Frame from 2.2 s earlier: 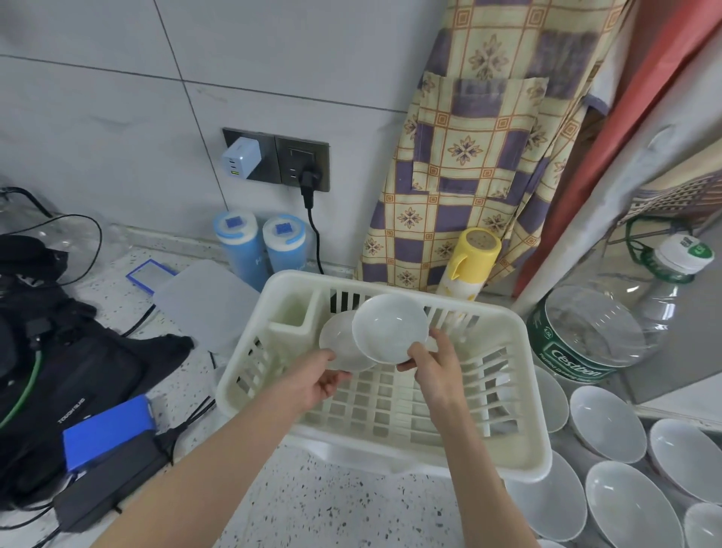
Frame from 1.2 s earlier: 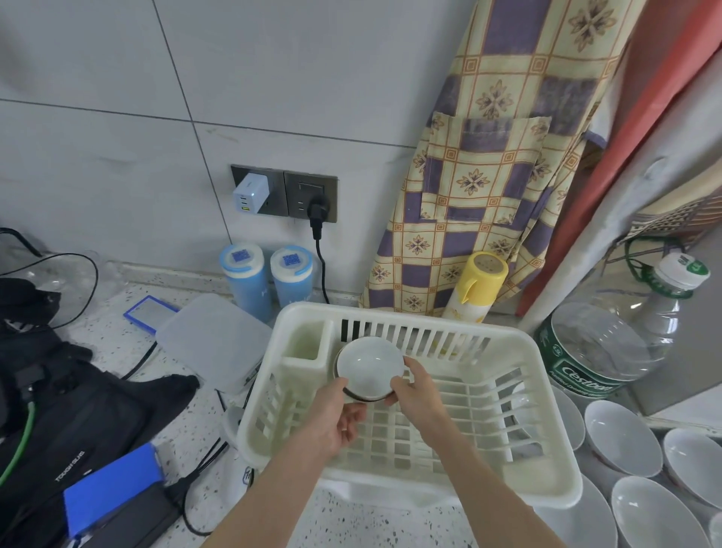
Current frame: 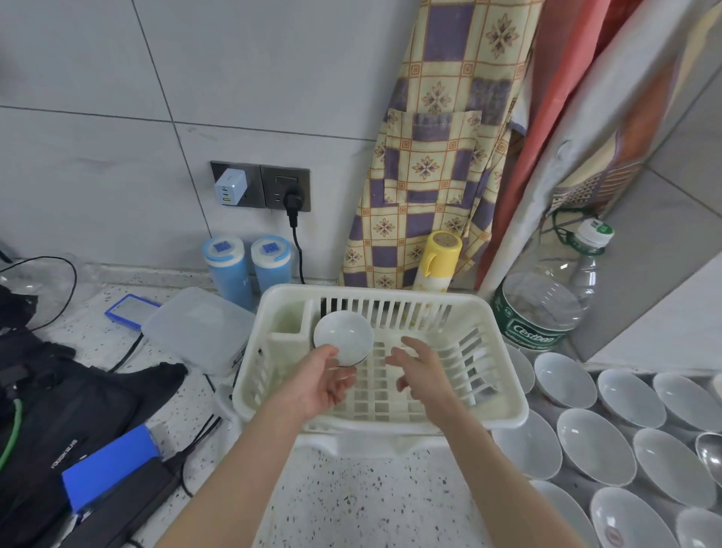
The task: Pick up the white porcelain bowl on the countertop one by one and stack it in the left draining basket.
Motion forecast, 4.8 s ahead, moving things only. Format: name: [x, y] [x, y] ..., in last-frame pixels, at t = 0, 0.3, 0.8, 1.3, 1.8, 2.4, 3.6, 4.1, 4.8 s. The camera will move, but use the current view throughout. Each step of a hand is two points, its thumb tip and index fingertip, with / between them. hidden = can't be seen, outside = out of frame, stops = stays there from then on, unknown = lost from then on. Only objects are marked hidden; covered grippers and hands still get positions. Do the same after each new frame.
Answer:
white porcelain bowl: [563, 514] [563, 514] [563, 514] [563, 514] [569, 539] [545, 502] [344, 330] stops
white bowl with red emblem inside: [632, 522] [632, 522] [632, 522] [632, 522] [634, 537] [628, 517] [458, 360] [447, 354] [390, 312]
left hand: [340, 354]/[346, 365] [383, 395]/[395, 406] [486, 534]/[482, 539] outside outside [518, 541]/[509, 514] [330, 342]/[322, 321] [333, 336]/[324, 316] [331, 344]/[312, 311]
right hand: [393, 349]/[398, 336] [480, 404]/[469, 390] [573, 499]/[560, 488] outside outside outside [477, 393]/[474, 404] [468, 382]/[461, 391] [409, 332]/[399, 339]

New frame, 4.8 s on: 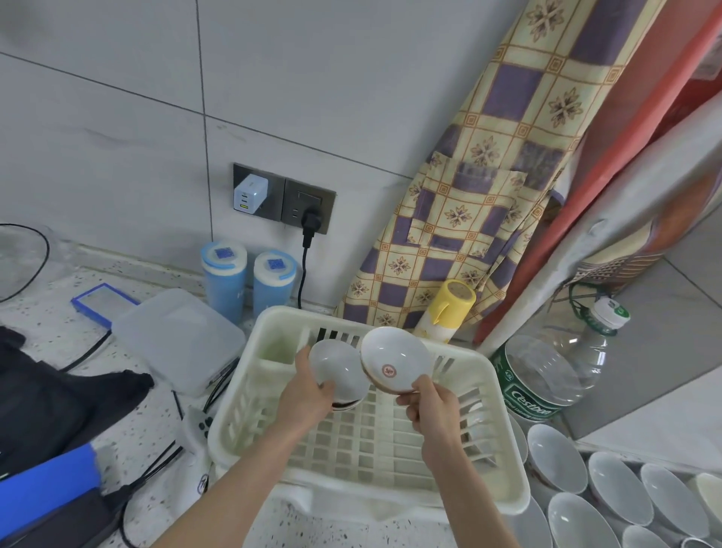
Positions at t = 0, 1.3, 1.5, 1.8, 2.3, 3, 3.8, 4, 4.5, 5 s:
white porcelain bowl: [337, 371] [340, 390] [340, 390] [340, 390] hidden hidden hidden hidden hidden hidden
white bowl with red emblem inside: [396, 359] [344, 369] stops
white porcelain bowl: [532, 527] [532, 527] [532, 527] [532, 527] [532, 527] [532, 527] [532, 527] [532, 527] [532, 527] [532, 544]
white porcelain bowl: [582, 524] [582, 524] [582, 524] [582, 524] [582, 524] [582, 524] [582, 524] [582, 524] [582, 524] outside
left hand: [326, 383]/[310, 341] [308, 365]/[308, 393] [316, 372]/[306, 399] [317, 374]/[307, 401] [314, 374]/[309, 405] [314, 371]/[312, 405] [492, 512]/[507, 525] outside outside/[498, 544] outside
right hand: [414, 386]/[402, 392] [370, 389]/[364, 369] [370, 390]/[365, 371] [371, 394]/[363, 370] [367, 381]/[365, 392] [365, 389]/[364, 392] [585, 530]/[577, 516] outside outside outside

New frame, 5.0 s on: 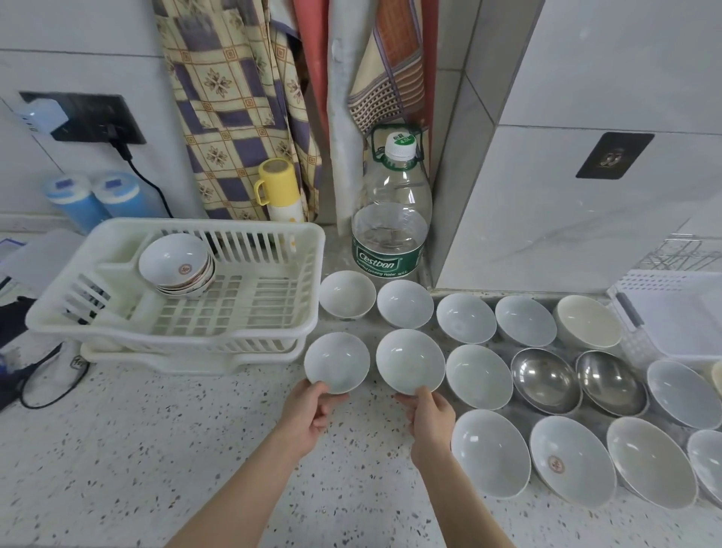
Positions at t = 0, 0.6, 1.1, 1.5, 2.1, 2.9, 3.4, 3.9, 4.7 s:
white porcelain bowl: [336, 363] [284, 389] [138, 280] [142, 237] [143, 239] [162, 241] [236, 261] [236, 261] [239, 269]
white porcelain bowl: [410, 362] [366, 285] [261, 260] [257, 268] [259, 277] [249, 273] [243, 280] stops
left hand: [328, 393]/[331, 377] [247, 410]/[271, 384] [114, 312]/[132, 293] [124, 265]/[138, 253] [136, 269]/[148, 257] [147, 265]/[158, 252] [214, 267]/[223, 263] [217, 273]/[218, 284] [225, 285]/[228, 289]
right hand: [417, 395]/[408, 392] [373, 332]/[366, 336] [272, 280]/[263, 288] [267, 280]/[261, 289] [266, 295]/[272, 290] [266, 263]/[269, 271] [272, 275]/[266, 266] [269, 274]/[266, 266] [266, 271]/[267, 271]

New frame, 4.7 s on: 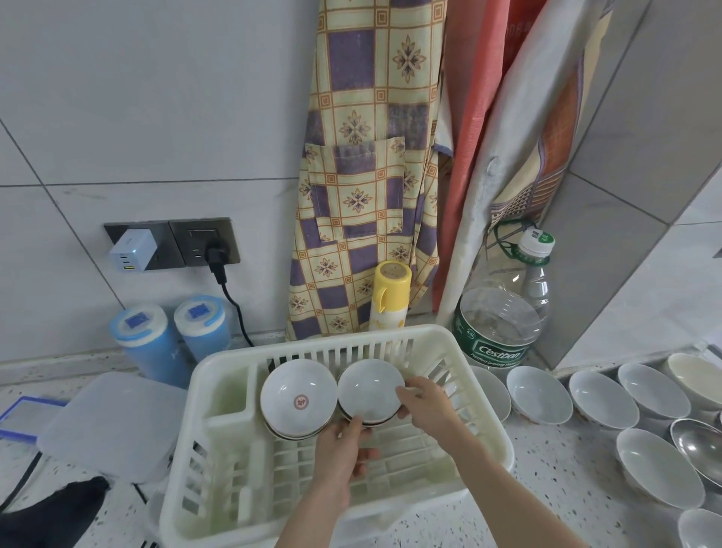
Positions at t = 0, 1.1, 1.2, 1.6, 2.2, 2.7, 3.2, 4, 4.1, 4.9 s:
white porcelain bowl: [492, 393] [492, 393] [492, 393] [492, 393] [492, 393] [498, 403] [606, 467] [361, 439] [333, 434] [273, 381]
white porcelain bowl: [539, 395] [539, 395] [539, 395] [539, 395] [539, 395] [549, 394] [607, 388] [496, 380] [472, 382] [381, 368]
left hand: [361, 415]/[363, 418] [373, 435]/[375, 436] [389, 434]/[394, 437] [551, 470]/[564, 480] [491, 412]/[483, 416] [494, 435]/[482, 425] [562, 486]/[547, 466] [336, 473]/[337, 459] [312, 471]/[314, 457] [267, 417]/[271, 404]
right hand: [400, 388]/[396, 386] [420, 392]/[414, 388] [435, 391]/[425, 389] [567, 436]/[557, 437] [557, 416]/[550, 421] [564, 424]/[554, 424] [627, 425]/[618, 423] [517, 410]/[507, 412] [494, 414]/[486, 417] [407, 392]/[395, 397]

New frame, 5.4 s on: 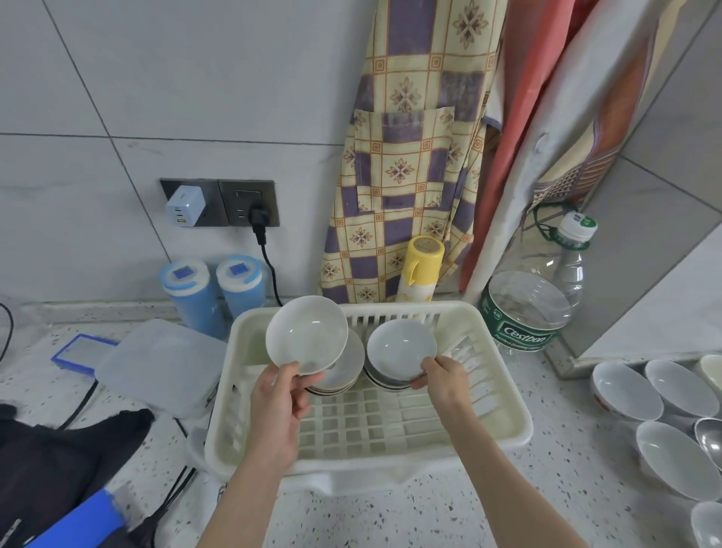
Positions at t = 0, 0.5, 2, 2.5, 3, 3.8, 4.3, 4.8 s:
white porcelain bowl: [307, 336] [308, 336] [324, 342] [380, 329] [406, 339] [400, 346] stops
white porcelain bowl: [402, 349] [397, 354] [397, 353] [407, 368] [407, 368] hidden hidden hidden
left hand: [299, 365]/[304, 355] [301, 366]/[306, 355] [310, 370]/[313, 360] [357, 356]/[357, 341] [390, 345]/[383, 345] [391, 370]/[385, 389] [389, 370]/[385, 383] [389, 368]/[383, 377]
right hand: [426, 364]/[415, 369] [420, 365]/[416, 354] [424, 370]/[417, 350] [435, 337]/[419, 333] [436, 353]/[426, 339] [431, 355]/[433, 343] [426, 358]/[429, 345] [422, 360]/[414, 373]

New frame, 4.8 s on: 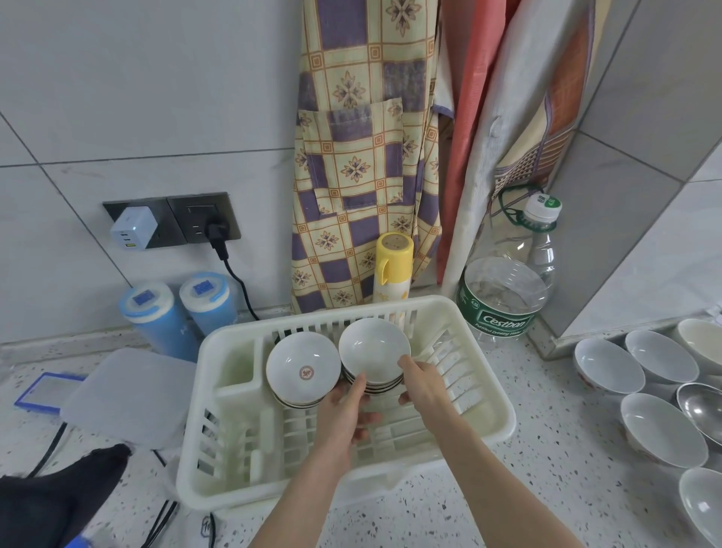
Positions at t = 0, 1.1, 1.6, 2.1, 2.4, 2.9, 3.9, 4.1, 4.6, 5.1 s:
white porcelain bowl: [703, 504] [703, 504] [703, 504] [703, 504] [705, 515] [636, 497] [493, 434] [384, 415] [224, 396] [258, 368]
white bowl with red emblem outside: [663, 429] [663, 429] [663, 429] [663, 429] [663, 429] [665, 430] [633, 390] [532, 375] [382, 416] [360, 426]
left hand: [367, 373]/[364, 382] [354, 403]/[359, 397] [501, 484]/[509, 484] [710, 517]/[648, 492] [721, 537]/[684, 512] [646, 538]/[631, 510] [493, 500]/[488, 472] [376, 479]/[376, 459] [212, 451]/[202, 429] [250, 411]/[243, 397]
right hand: [402, 360]/[396, 374] [419, 343]/[430, 338] [584, 418]/[572, 393] outside outside outside [667, 452]/[661, 451] [580, 419]/[566, 427] [423, 422]/[420, 440] [396, 422]/[398, 427]

